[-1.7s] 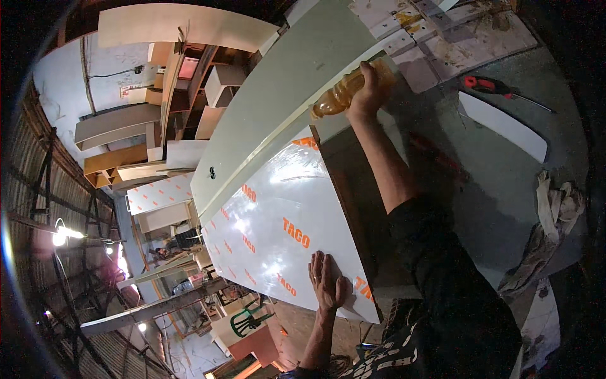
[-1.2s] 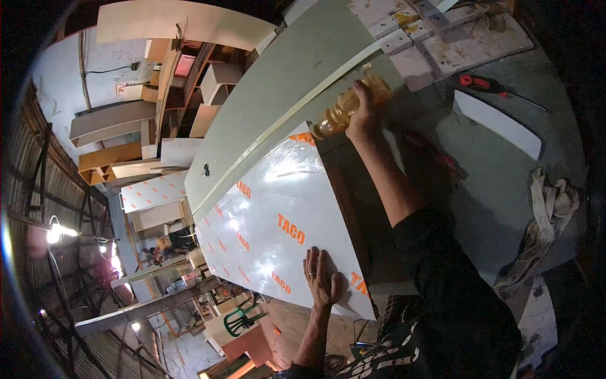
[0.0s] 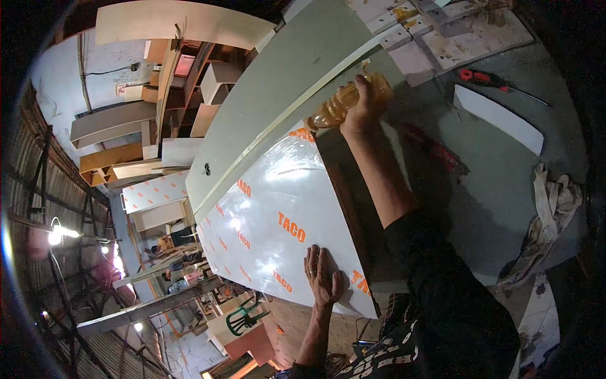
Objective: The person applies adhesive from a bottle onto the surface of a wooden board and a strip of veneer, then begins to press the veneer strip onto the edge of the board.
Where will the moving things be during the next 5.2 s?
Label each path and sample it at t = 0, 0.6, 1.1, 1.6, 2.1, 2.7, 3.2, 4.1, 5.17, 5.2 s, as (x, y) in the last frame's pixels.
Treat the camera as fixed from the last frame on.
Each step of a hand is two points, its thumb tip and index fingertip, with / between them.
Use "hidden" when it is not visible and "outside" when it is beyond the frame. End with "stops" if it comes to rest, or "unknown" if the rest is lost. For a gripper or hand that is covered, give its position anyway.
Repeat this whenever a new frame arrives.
plastic bottle of amber glue: (348, 103) (356, 112) (377, 156) (393, 304) (416, 350) (365, 352) (391, 373) (501, 241) (487, 244) (487, 244)
long white board with orange TACO logos: (265, 217) (265, 217) (265, 217) (265, 217) (265, 217) (265, 217) (265, 217) (265, 217) (266, 231) (266, 229)
short reddish-brown wooden plank: (345, 203) (345, 203) (345, 203) hidden hidden hidden hidden hidden (368, 213) (370, 211)
left hand: (337, 271)/(322, 250) (338, 270)/(323, 249) (338, 270)/(323, 248) (343, 264)/(325, 243) (322, 305)/(316, 297) (343, 327)/(343, 322) (325, 309)/(321, 300) (332, 302)/(343, 286) (320, 289)/(328, 278) (320, 289)/(327, 277)
right hand: (358, 78)/(359, 75) (352, 98)/(367, 86) (398, 130)/(393, 126) (437, 266)/(428, 250) (484, 330)/(483, 304) (420, 340)/(421, 313) (446, 333)/(461, 298) (501, 208)/(497, 201) (383, 242)/(378, 226) (380, 242)/(375, 227)

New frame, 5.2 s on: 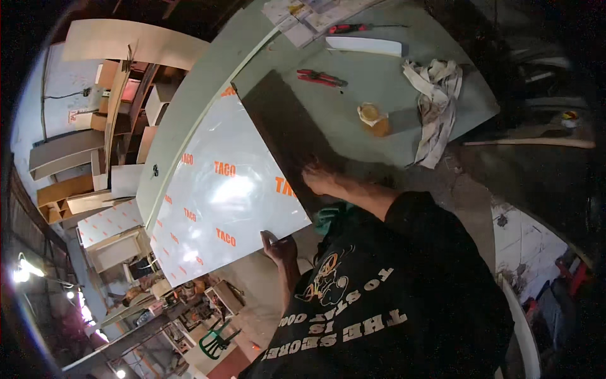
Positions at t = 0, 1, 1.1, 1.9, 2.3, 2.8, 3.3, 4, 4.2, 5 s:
plastic bottle of amber glue: (374, 120) (374, 120) (374, 120) (392, 108) (296, 147) (218, 296) (202, 307) (173, 281) (176, 282) (166, 284)
long white board with orange TACO logos: (208, 197) (214, 209) (216, 208) (194, 204) (194, 204) (194, 204) (194, 204) (194, 204) (194, 204) (156, 268)
short reddish-brown wooden plank: (287, 152) (314, 129) (308, 122) (282, 122) (282, 122) (282, 122) hidden hidden hidden hidden
left hand: (261, 235)/(266, 223) (274, 240)/(279, 234) (275, 241)/(282, 235) (299, 251)/(314, 241) (324, 291)/(333, 287) (331, 322)/(336, 317) (299, 320)/(302, 317) (244, 323)/(246, 323) (209, 315)/(211, 315) (166, 268)/(169, 266)
right hand: (303, 178)/(295, 167) (336, 167)/(340, 166) (323, 154)/(328, 157) (384, 124)/(401, 104) (291, 162)/(295, 144) (231, 300)/(222, 290) (207, 308)/(203, 300) (168, 279)/(170, 276) (170, 277)/(174, 275) (167, 280)/(169, 275)

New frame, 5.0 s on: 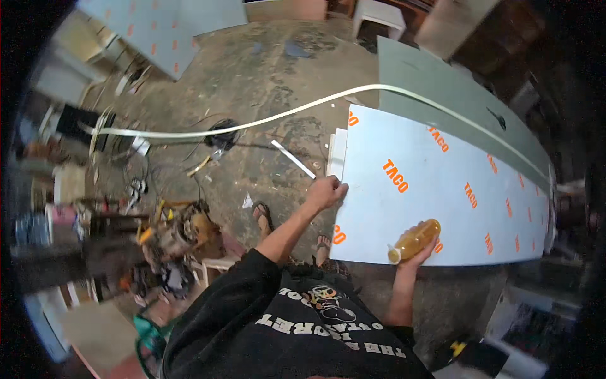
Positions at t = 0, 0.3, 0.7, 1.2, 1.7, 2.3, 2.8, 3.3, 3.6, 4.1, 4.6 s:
plastic bottle of amber glue: (415, 241) (391, 271) (359, 279) (307, 294) (249, 245) (277, 238) (299, 256) (331, 213) (353, 210) (258, 208) (263, 151)
long white board with orange TACO logos: (454, 192) (452, 193) (446, 179) (453, 190) (446, 196) (445, 203) stops
left hand: (346, 187)/(337, 187) (352, 190)/(346, 190) (336, 134)/(330, 138) (345, 191)/(350, 189) (353, 189)/(357, 190) (357, 159)/(376, 163) (351, 171)/(375, 169) (348, 172)/(374, 170) (348, 166)/(373, 168) (359, 157)/(378, 169) (363, 143)/(379, 160)
right hand: (437, 235)/(424, 224) (405, 273)/(409, 261) (375, 295)/(382, 275) (301, 321)/(315, 309) (228, 260)/(244, 259) (267, 257)/(280, 251) (293, 275)/(305, 267) (333, 237)/(344, 227) (353, 237)/(364, 228) (251, 213)/(249, 222) (255, 163)/(255, 171)

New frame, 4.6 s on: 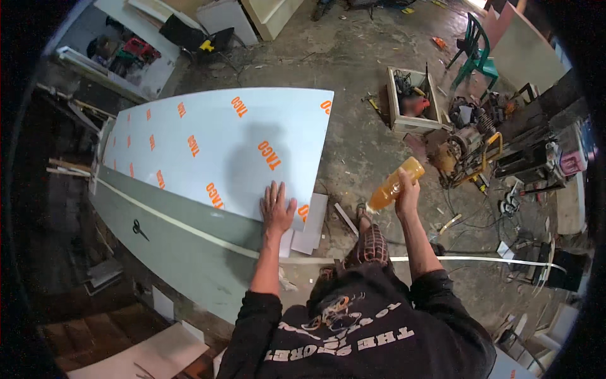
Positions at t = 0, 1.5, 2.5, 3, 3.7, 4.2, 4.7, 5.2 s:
plastic bottle of amber glue: (395, 185) (360, 104) (349, 166) (342, 203) (420, 270) (397, 251) (336, 229) (335, 239)
long white board with orange TACO logos: (216, 149) (216, 149) (216, 149) (216, 149) (231, 147) (228, 152) stops
left hand: (294, 201)/(281, 183) (260, 154)/(252, 141) (260, 152)/(253, 139) (262, 152)/(254, 138) (268, 147)/(260, 134) (268, 149)/(261, 135) (259, 154)/(256, 139) (258, 156)/(255, 141)
right hand: (402, 169)/(400, 168) (380, 99)/(374, 101) (370, 163)/(363, 162) (364, 194)/(354, 194) (448, 281)/(439, 266) (424, 253)/(417, 245) (357, 225)/(354, 224) (351, 232)/(348, 232)

